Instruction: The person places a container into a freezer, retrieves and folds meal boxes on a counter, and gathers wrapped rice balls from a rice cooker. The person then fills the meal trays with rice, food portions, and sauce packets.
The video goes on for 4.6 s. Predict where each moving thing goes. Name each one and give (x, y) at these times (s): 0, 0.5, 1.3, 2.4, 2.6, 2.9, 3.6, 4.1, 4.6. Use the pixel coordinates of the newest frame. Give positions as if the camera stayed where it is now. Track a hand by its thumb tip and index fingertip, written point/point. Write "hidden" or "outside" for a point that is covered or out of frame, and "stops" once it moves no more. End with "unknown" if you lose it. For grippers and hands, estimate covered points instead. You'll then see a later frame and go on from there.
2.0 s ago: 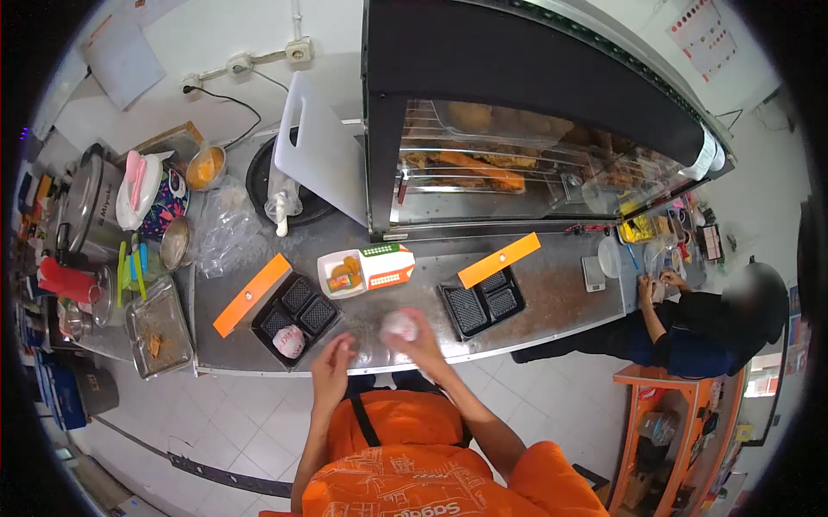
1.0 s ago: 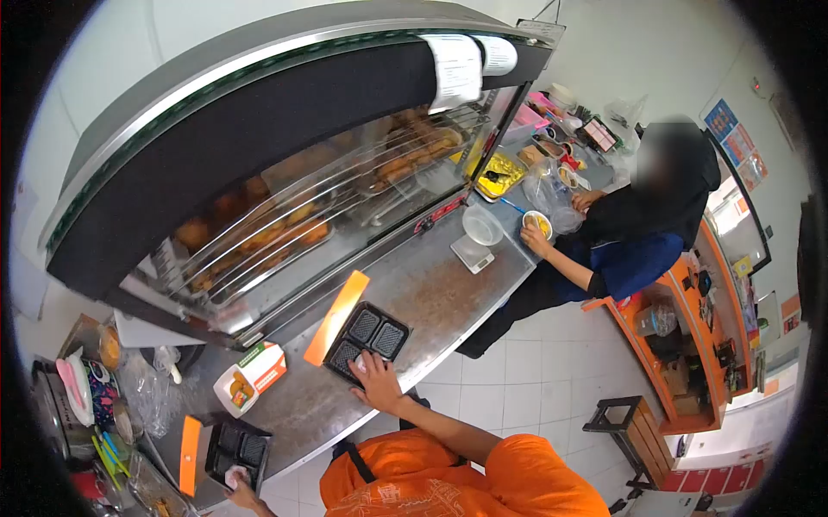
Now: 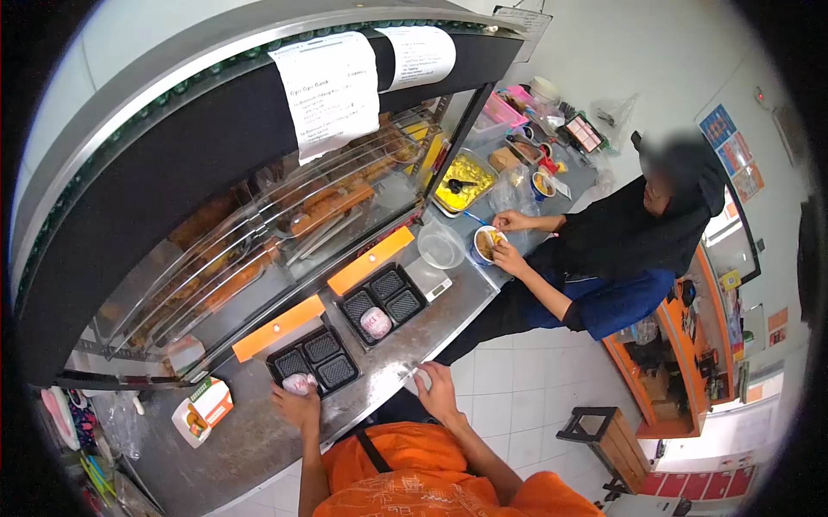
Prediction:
white round divided dish: (490, 243) (490, 243) (490, 243) (453, 300) (440, 304) (429, 309) (330, 377) (269, 421) (268, 411)
clear plastic glove: hidden hidden hidden hidden hidden hidden hidden (117, 393) (146, 422)
yellow nugget pieces: (500, 242) (500, 242) (500, 242) (458, 284) (449, 292) (439, 301) (338, 364) (305, 386) (276, 404)
left hand: (310, 386)/(270, 384) (318, 377)/(279, 365) (430, 298)/(422, 290) (432, 306)/(430, 300) (414, 308)/(420, 301) (398, 312)/(402, 305) (303, 397)/(307, 384) (248, 432)/(245, 424) (157, 449)/(151, 443)
right hand: (416, 376)/(420, 366) (411, 331)/(409, 324) (533, 243)/(531, 244) (468, 288)/(467, 283) (470, 289)/(467, 286) (468, 305)/(467, 301) (320, 365)/(316, 362) (118, 404)/(112, 392) (167, 439)/(164, 437)

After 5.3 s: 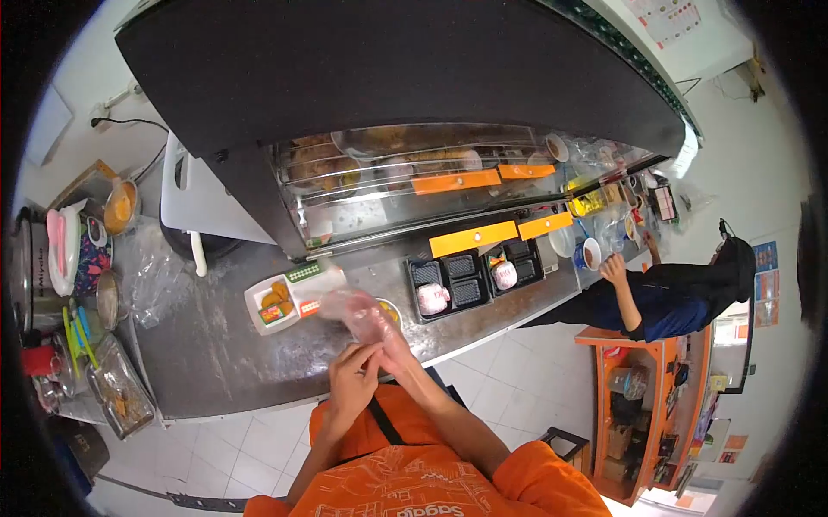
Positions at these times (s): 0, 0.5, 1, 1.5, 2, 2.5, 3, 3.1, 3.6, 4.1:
white round divided dish: (384, 314) (384, 314) (384, 314) (384, 314) (374, 322) (378, 325) (408, 329) (425, 325) (463, 319) (467, 313)
clear plastic glove: (356, 314) (362, 321) (373, 308) (410, 333) (403, 336) (467, 299) (494, 327) (497, 337) (518, 325) (518, 313)
yellow nugget pieces: (389, 313) (389, 313) (389, 313) (389, 313) (419, 296) (449, 280) (459, 265) stops
left hand: (377, 355)/(378, 344) (378, 363)/(378, 349) (395, 351)/(392, 339) (359, 341)/(352, 335) (349, 329)/(347, 327) (352, 328)/(351, 328) (382, 335)/(379, 334) (399, 330)/(396, 330) (440, 317)/(435, 317) (445, 311)/(443, 310)
right hand: (380, 305)/(355, 297) (367, 330)/(357, 314) (408, 298)/(366, 293) (390, 323)/(383, 305) (385, 326)/(383, 315) (439, 289)/(442, 282) (471, 320)/(469, 309) (468, 333)/(469, 319) (499, 312)/(497, 312) (503, 299)/(506, 286)

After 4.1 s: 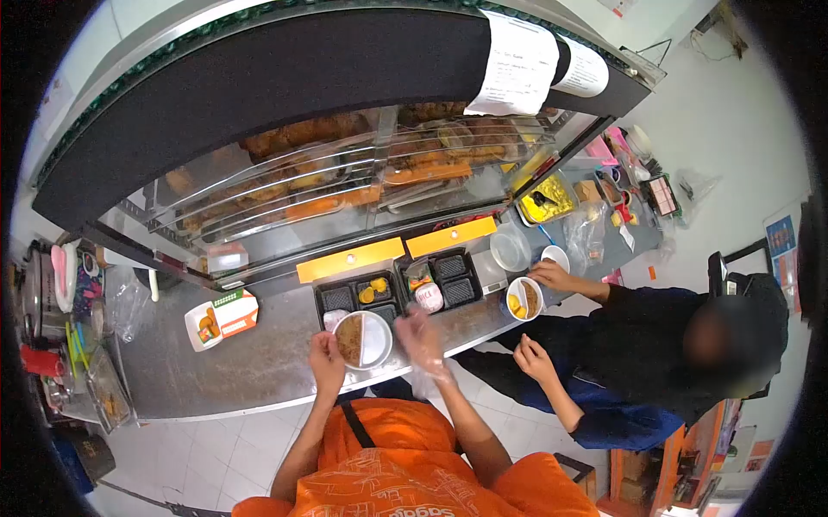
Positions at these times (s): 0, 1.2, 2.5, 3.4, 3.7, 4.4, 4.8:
white round divided dish: (362, 340) (470, 282) (471, 291) (478, 282) (484, 280) (423, 304) (366, 319)
clear plastic glove: (422, 341) (502, 308) (497, 309) (502, 308) (500, 311) (429, 353) (384, 364)
left hand: (332, 337)/(332, 336) (443, 282)/(445, 269) (447, 293)/(449, 289) (434, 309)/(433, 289) (433, 310)/(430, 293) (403, 322)/(395, 305) (342, 336)/(335, 320)
right hand: (397, 325)/(411, 310) (480, 288)/(482, 281) (480, 294)/(482, 284) (481, 289)/(490, 279) (480, 290)/(494, 280) (415, 316)/(407, 315) (352, 340)/(354, 333)

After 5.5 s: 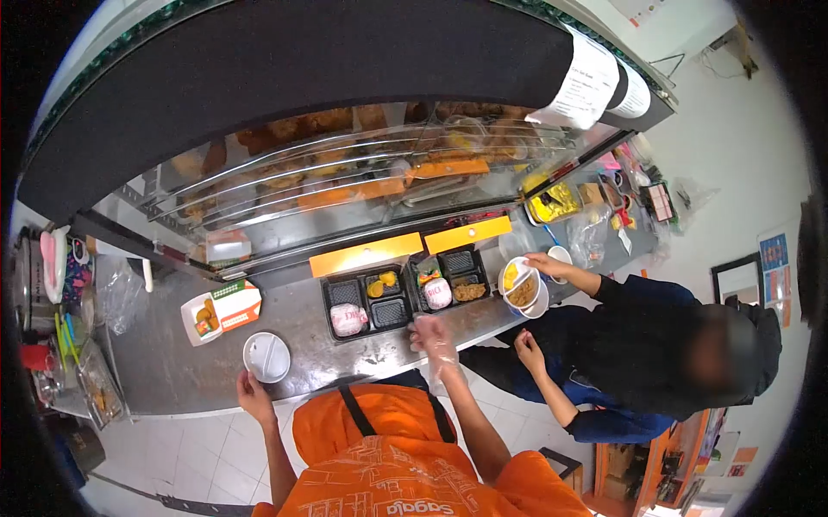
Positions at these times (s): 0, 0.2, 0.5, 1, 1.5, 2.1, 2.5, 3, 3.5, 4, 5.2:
white round divided dish: (520, 283) (520, 283) (520, 283) (498, 316) (529, 313) (490, 315) (451, 317) (434, 311) (374, 317) (333, 330) (416, 307)
clear plastic glove: (435, 343) (417, 347) (433, 343) (505, 355) (485, 368) (459, 346) (423, 342) (428, 329) (469, 314) (467, 280) (433, 301)
yellow nugget pieces: (510, 275) (510, 275) (510, 275) (485, 311) (500, 308) (447, 314) (432, 310) (416, 306) (457, 295) (462, 262) (458, 257)
left hand: (248, 375)/(244, 371) (256, 380)/(247, 374) (286, 372)/(283, 365) (403, 342)/(402, 326) (459, 321)/(457, 308) (416, 315)/(420, 306) (390, 317)/(396, 308) (380, 310)/(385, 302) (321, 325)/(328, 314) (288, 343)/(291, 329) (359, 289)/(361, 276)
right hand: (419, 321)/(417, 320) (392, 330)/(393, 326) (410, 327)/(411, 321) (514, 326)/(506, 326) (499, 339)/(489, 330) (437, 326)/(442, 312) (399, 325)/(404, 318) (403, 312)/(406, 308) (455, 289)/(445, 280) (452, 262)/(458, 256) (395, 296)/(390, 285)

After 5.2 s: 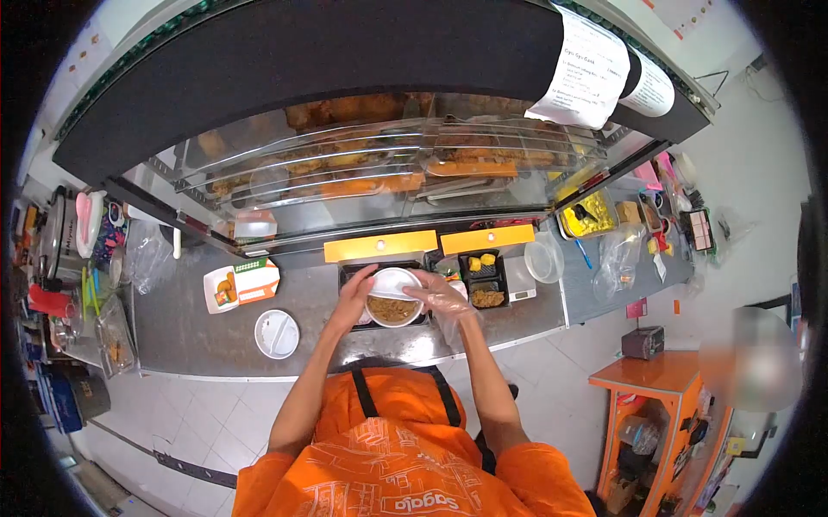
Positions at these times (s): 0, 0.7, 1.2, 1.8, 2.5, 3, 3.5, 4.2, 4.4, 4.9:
white round divided dish: (276, 333) (276, 333) (276, 333) (276, 333) (276, 333) (276, 333) (276, 333) (278, 333) (284, 336) (328, 318)
white round divided dish: (393, 297) (405, 294) (405, 304) (404, 308) (400, 315) (399, 315) (407, 312) (422, 308) (426, 305) (354, 318)
clear plastic glove: (442, 301) (445, 309) (446, 320) (445, 325) (434, 332) (429, 335) (434, 342) (442, 344) (448, 341) (387, 359)
left hand: (371, 279)/(375, 268) (390, 292)/(391, 280) (397, 306)/(396, 289) (364, 324)/(362, 300) (359, 325)/(360, 302) (359, 325)/(362, 308) (299, 336)/(293, 327) (267, 351)/(264, 349) (269, 349)/(266, 347) (315, 332)/(311, 329)
right hand: (404, 291)/(402, 280) (414, 301)/(419, 283) (423, 313)/(417, 295) (430, 318)/(415, 301) (424, 327)/(405, 312) (420, 330)/(402, 314) (428, 325)/(418, 310) (436, 320)/(440, 305) (442, 313)/(446, 301) (364, 328)/(374, 317)

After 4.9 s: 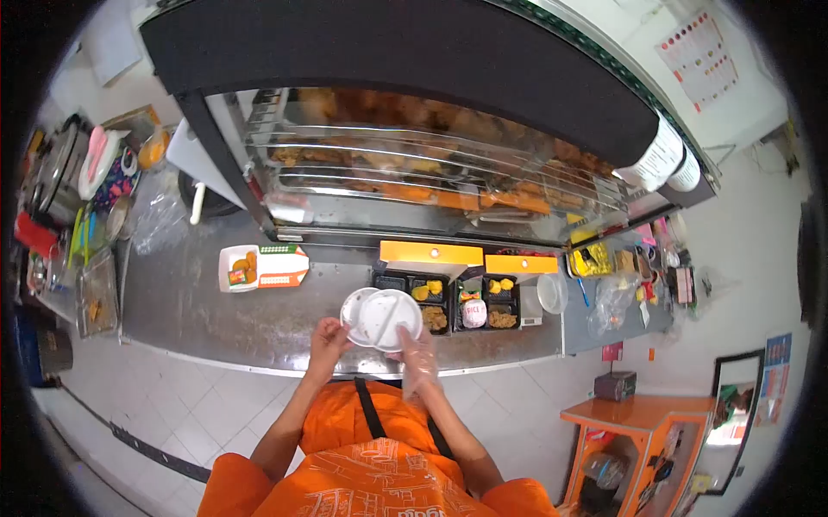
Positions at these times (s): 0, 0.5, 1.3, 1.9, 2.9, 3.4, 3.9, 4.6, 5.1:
white round divided dish: (362, 317) (416, 330) (521, 346) (568, 353) (536, 337) (261, 313) (117, 182) (138, 178) (138, 178)
white round divided dish: (391, 319) (418, 328) (523, 345) (570, 352) (536, 336) (260, 312) (116, 181) (139, 177) (139, 177)
clear plastic glove: (419, 363) (433, 366) (520, 387) (562, 382) (557, 357) (476, 336) (394, 351) (295, 342) (336, 351)
left hand: (345, 329)/(341, 325) (385, 330)/(384, 321) (497, 342)/(495, 326) (551, 354)/(551, 338) (525, 336)/(518, 323) (252, 324)/(247, 319) (114, 188)/(119, 192) (257, 307)/(269, 321) (302, 303)/(305, 309)
right hand: (402, 330)/(408, 322) (426, 341)/(438, 331) (530, 361)/(532, 366) (569, 363)/(572, 369) (561, 328)/(550, 325) (480, 320)/(465, 316) (375, 344)/(384, 341) (248, 334)/(264, 299) (325, 365)/(320, 331)

